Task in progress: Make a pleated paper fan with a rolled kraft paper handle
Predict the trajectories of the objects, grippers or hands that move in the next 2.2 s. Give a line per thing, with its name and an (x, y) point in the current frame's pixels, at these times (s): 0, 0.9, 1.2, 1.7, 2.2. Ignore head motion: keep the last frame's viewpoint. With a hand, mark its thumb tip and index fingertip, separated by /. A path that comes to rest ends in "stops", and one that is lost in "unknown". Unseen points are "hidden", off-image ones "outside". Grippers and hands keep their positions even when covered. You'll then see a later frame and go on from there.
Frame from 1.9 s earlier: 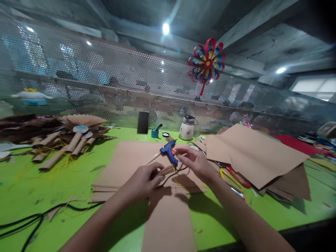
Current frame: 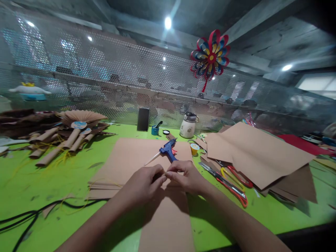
left hand: (165, 177)/(161, 183) (165, 173)/(162, 179) (166, 174)/(163, 179) (166, 175)/(166, 176) (165, 175)/(163, 177)

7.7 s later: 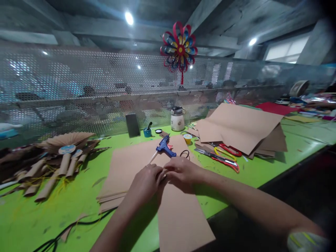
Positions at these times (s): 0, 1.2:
folded pleated kraft paper bundle: (162, 176) (177, 187)
left hand: (165, 173)/(164, 177) (181, 186)/(177, 195)
right hand: (167, 174)/(166, 174) (166, 147)/(166, 144)

